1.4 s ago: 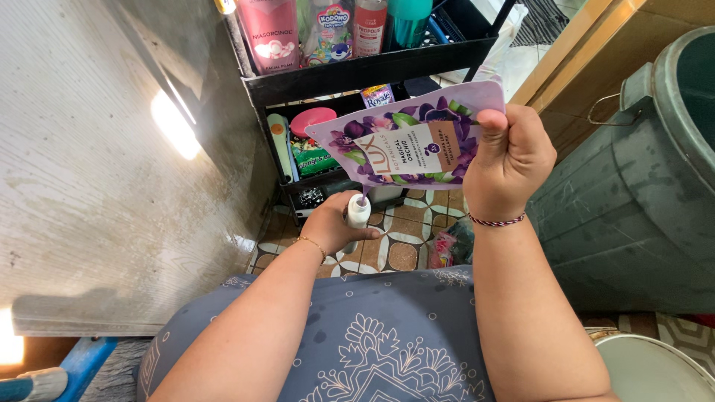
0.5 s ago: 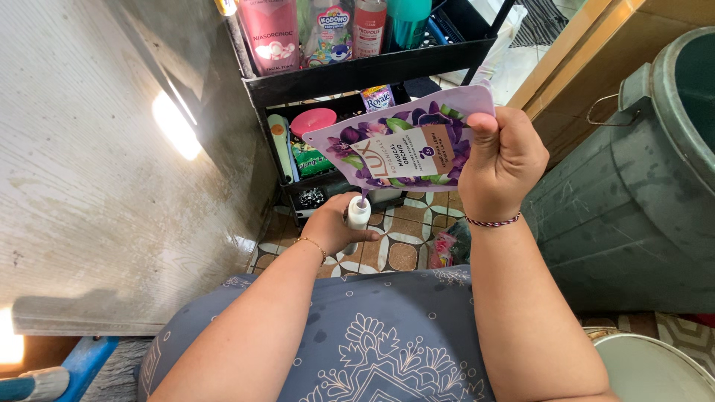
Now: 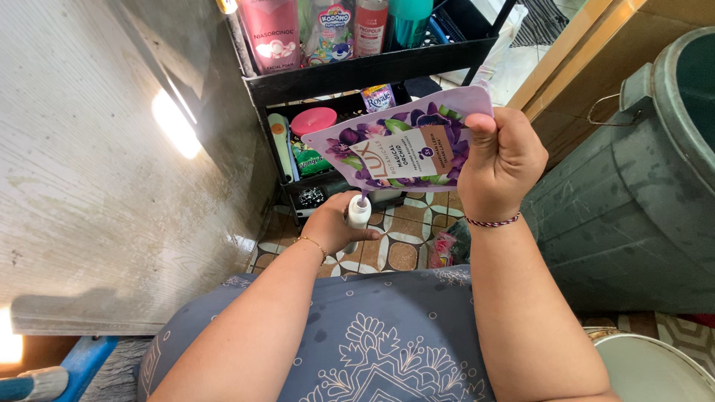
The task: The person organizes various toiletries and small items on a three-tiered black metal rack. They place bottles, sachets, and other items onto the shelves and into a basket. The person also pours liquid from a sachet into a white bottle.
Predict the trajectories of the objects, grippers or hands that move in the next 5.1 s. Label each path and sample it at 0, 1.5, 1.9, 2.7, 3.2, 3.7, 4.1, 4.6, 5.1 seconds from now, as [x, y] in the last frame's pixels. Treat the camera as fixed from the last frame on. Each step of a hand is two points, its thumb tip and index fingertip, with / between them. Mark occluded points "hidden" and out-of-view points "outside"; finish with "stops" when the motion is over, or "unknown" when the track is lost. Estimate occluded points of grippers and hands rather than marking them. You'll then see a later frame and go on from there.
purple Lux refill pouch: [402, 146] [395, 149] [394, 150] [391, 154] stops
left hand: [379, 240]/[364, 197] [379, 241]/[364, 201] [381, 241]/[366, 203] [383, 238]/[366, 207] stops
right hand: [471, 124]/[474, 120] [459, 124]/[463, 123] [457, 124]/[462, 123] [450, 125]/[455, 127] [450, 126]/[455, 128] stops

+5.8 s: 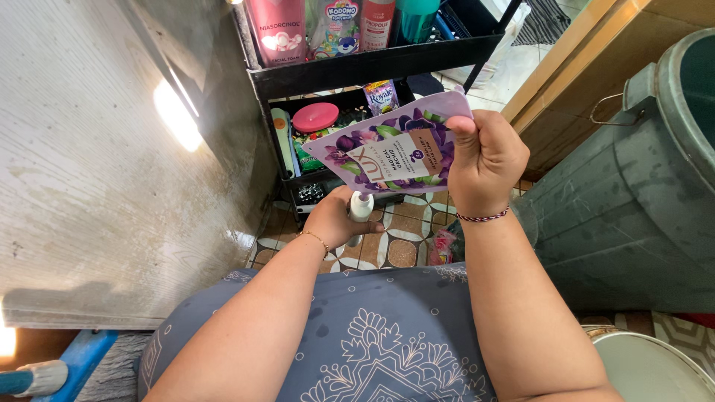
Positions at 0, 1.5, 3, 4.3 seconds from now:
purple Lux refill pouch: [392, 150] [392, 150] [407, 142] [414, 164]
small white bottle: [360, 212] [361, 211] [368, 203] [379, 194]
left hand: [383, 233]/[366, 202] [383, 232]/[366, 202] [394, 218]/[376, 189] [395, 209]/[386, 182]
right hand: [451, 122]/[457, 124] [453, 121]/[458, 123] [471, 119]/[474, 122] [451, 159]/[457, 159]

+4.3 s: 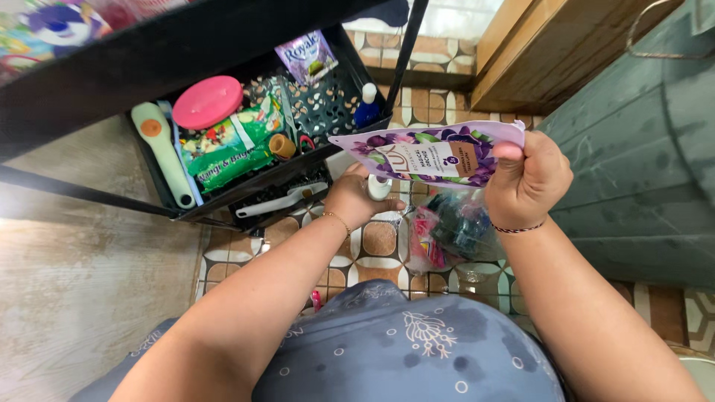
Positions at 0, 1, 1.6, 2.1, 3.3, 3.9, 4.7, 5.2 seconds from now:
purple Lux refill pouch: [430, 154] [406, 165] [393, 176] [384, 184] [391, 182] [387, 179] [383, 183] [382, 185]
small white bottle: [378, 190] [362, 189] [359, 198] [360, 202] [360, 236] stops
left hand: [402, 211]/[385, 171] [383, 211]/[370, 177] [376, 217]/[362, 190] [375, 220]/[357, 196] [348, 209]/[326, 153] [363, 183]/[367, 176] [349, 187]/[365, 171] [347, 189]/[366, 172]
right hand: [495, 143]/[501, 139] [455, 155]/[463, 153] [435, 171]/[448, 170] [428, 179]/[437, 175] [433, 175]/[440, 169] [401, 179]/[411, 169] [404, 175]/[398, 164] [413, 176]/[398, 163]

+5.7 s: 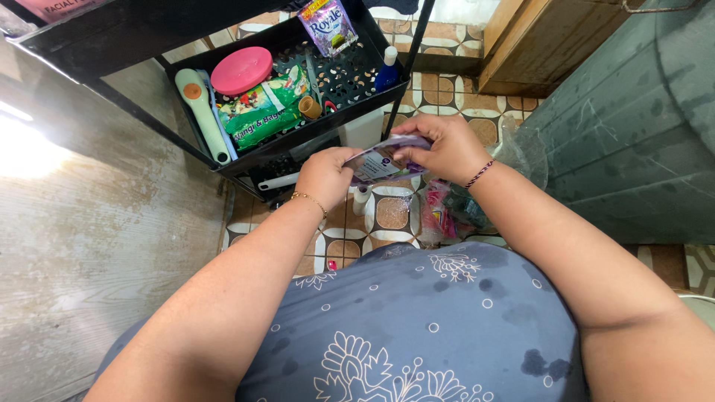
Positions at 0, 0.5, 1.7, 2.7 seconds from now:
left hand: [350, 167]/[362, 153] [353, 162]/[358, 151] [347, 160]/[348, 155] [343, 161]/[342, 156]
right hand: [400, 157]/[397, 137] [399, 160]/[408, 142] [398, 180]/[396, 148] [384, 172]/[379, 157]

